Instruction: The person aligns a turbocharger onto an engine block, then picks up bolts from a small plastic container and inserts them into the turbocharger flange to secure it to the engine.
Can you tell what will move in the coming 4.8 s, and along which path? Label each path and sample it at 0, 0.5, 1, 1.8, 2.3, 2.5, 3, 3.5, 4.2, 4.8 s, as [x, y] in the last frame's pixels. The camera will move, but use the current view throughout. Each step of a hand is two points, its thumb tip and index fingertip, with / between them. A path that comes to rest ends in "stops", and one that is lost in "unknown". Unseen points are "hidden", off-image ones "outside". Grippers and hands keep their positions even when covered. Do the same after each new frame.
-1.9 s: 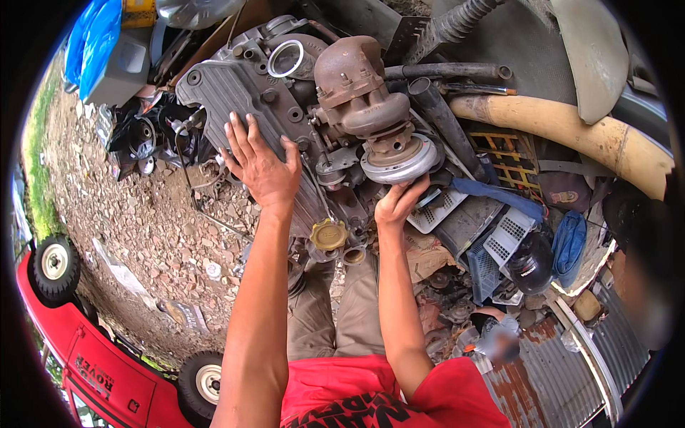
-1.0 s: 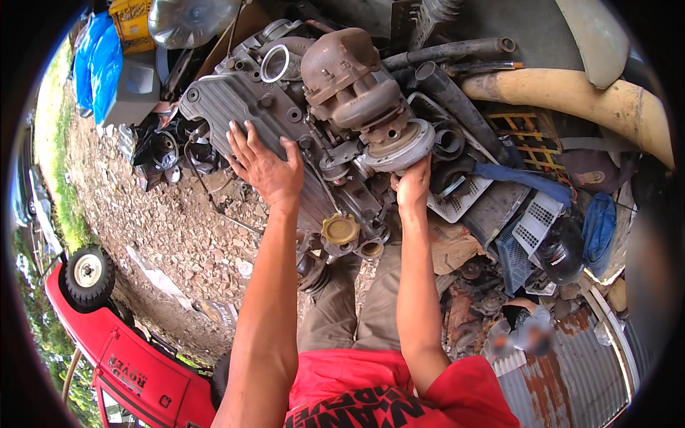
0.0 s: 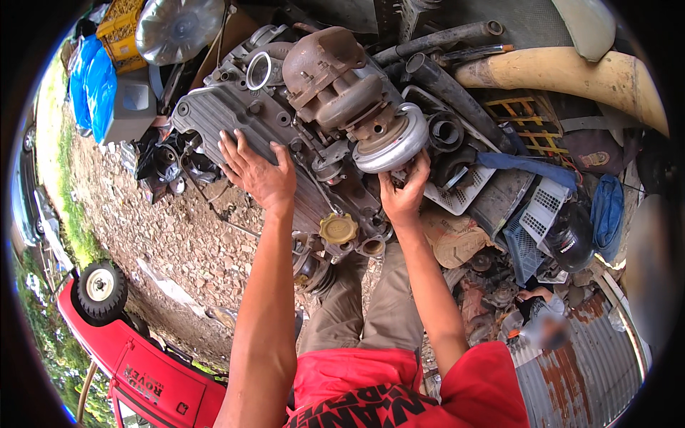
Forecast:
silver turbocharger compressor housing: [396, 148] [395, 150] [393, 151] [409, 152] [408, 153] [408, 155] [406, 150] [398, 144] [397, 156] [398, 163]
right hand: [382, 167]/[416, 146] [413, 162]/[405, 144] [418, 152]/[397, 147] [382, 175]/[411, 155] [390, 171]/[413, 145] [392, 172]/[414, 144] [388, 171]/[414, 141] [386, 169]/[411, 140] [424, 153]/[398, 131] [431, 136]/[397, 129]

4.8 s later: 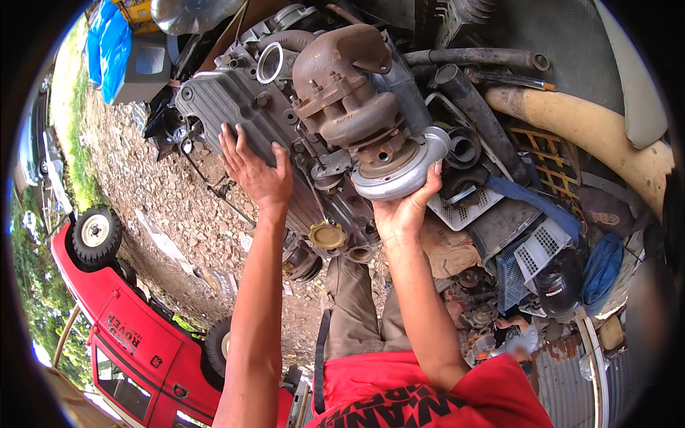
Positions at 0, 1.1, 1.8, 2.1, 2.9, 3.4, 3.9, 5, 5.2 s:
silver turbocharger compressor housing: [405, 175] [385, 148] [401, 137] [414, 167] [415, 206] [436, 210] [453, 192] [424, 201] [420, 202]
right hand: [441, 167]/[409, 146] [382, 202]/[430, 152] [476, 225]/[451, 175] [472, 189]/[443, 149] [447, 171]/[424, 147] [442, 188]/[419, 167] [439, 192]/[418, 173] [451, 175]/[427, 156] [449, 174]/[425, 155]

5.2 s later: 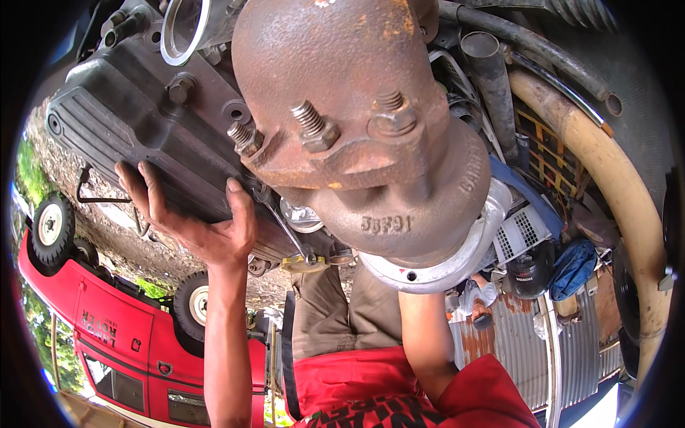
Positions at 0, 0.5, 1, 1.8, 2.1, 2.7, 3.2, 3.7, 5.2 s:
left hand: [227, 181]/[143, 161] [227, 173]/[144, 160] [228, 177]/[145, 161] [225, 175]/[148, 159] [223, 168]/[146, 154] [232, 161]/[153, 145] [221, 146]/[144, 139] [219, 125]/[133, 117] [223, 147]/[149, 136]
right hand: [468, 194]/[441, 160] [456, 184]/[428, 151] [441, 195]/[412, 165] [442, 186]/[412, 157] [448, 182]/[418, 151] [455, 180]/[425, 140] [490, 208]/[475, 168] [474, 210]/[462, 167] [564, 216]/[548, 208]

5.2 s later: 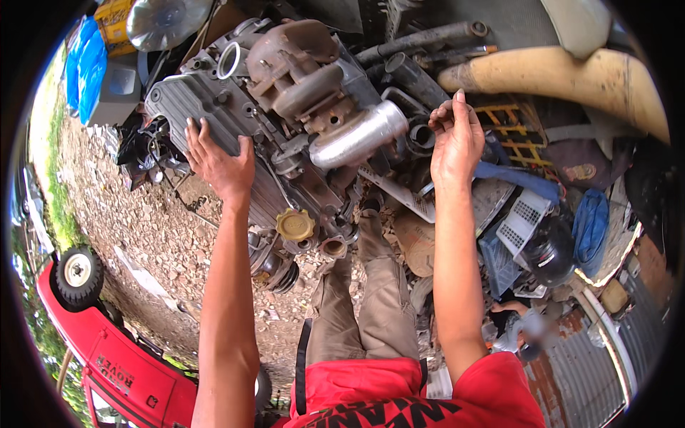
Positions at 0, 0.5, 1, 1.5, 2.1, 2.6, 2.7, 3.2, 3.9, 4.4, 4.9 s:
clear plastic cup of bolts: [233, 61] [233, 61] [237, 61] [217, 72] [319, 376] [334, 382] [333, 376] [347, 330] [309, 377] [308, 391] [319, 370]
small metal bolt: hidden hidden hidden hidden hidden hidden hidden hidden [299, 375] [294, 370] [312, 366]
left hand: [239, 136]/[202, 118] [247, 140]/[210, 119] [251, 141]/[213, 119] [259, 130]/[217, 112] [255, 374]/[294, 347] [282, 379]/[310, 375] [290, 373]/[317, 368] [315, 325]/[332, 318] [282, 370]/[300, 367] [288, 380]/[291, 374] [307, 350]/[319, 354]
right hand: [458, 97]/[447, 103] [346, 56]/[348, 59] [251, 67]/[241, 50] [253, 89]/[230, 75] [340, 403]/[335, 389] outside [348, 422]/[351, 413] [343, 354]/[346, 342] [308, 382]/[313, 372] [303, 377]/[303, 367] [326, 375]/[315, 359]

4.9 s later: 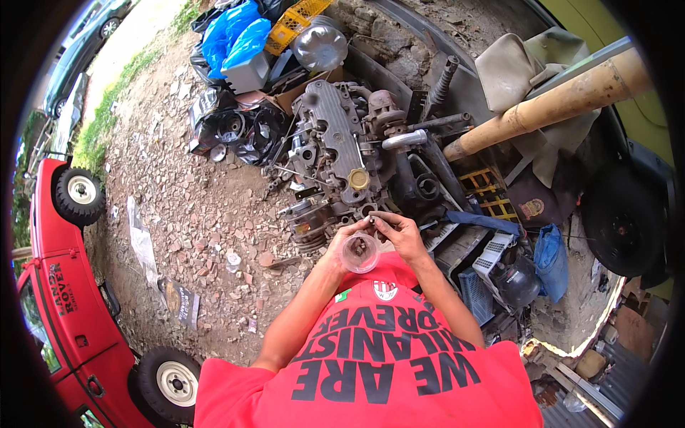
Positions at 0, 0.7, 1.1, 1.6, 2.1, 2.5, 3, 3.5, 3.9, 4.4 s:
clear plastic cup of bolts: [359, 251] [395, 211] [404, 202] [405, 195] [410, 184] stops
small metal bolt: [370, 217] [426, 170] [412, 134] stops
left hand: [364, 218]/[371, 223] [389, 182]/[396, 186] [392, 175]/[400, 179] [392, 163]/[403, 169] [389, 153]/[413, 159] stops
right hand: [379, 223]/[373, 216] [428, 171]/[427, 168] [416, 137]/[412, 134] [417, 131]/[411, 126] [418, 136]/[412, 133] stops

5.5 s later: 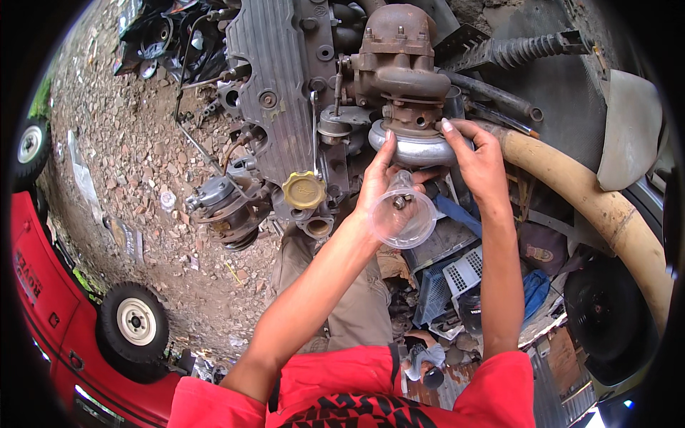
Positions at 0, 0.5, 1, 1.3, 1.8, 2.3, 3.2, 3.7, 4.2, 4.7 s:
silver turbocharger compressor housing: [415, 150] [416, 145] [401, 136] [396, 134] [391, 127] [398, 130] [401, 127] [398, 130] [399, 126] [404, 126]
clear plastic cup of bolts: [401, 213] [386, 196] [281, 241] [258, 285] [241, 312] [196, 307] [182, 290] stops
left hand: [386, 131]/[431, 152] [370, 136]/[399, 150] [259, 181]/[308, 165] [217, 220]/[279, 172] [188, 254]/[236, 221] [128, 240]/[163, 207] [130, 233]/[142, 219] [131, 239]/[148, 209] [130, 236]/[149, 209] [131, 241]/[151, 215]
right hand: [441, 125]/[443, 129] [433, 120]/[434, 126] [425, 115]/[427, 116] [410, 112]/[419, 114] [409, 104]/[415, 108] [416, 108]/[424, 109] stops

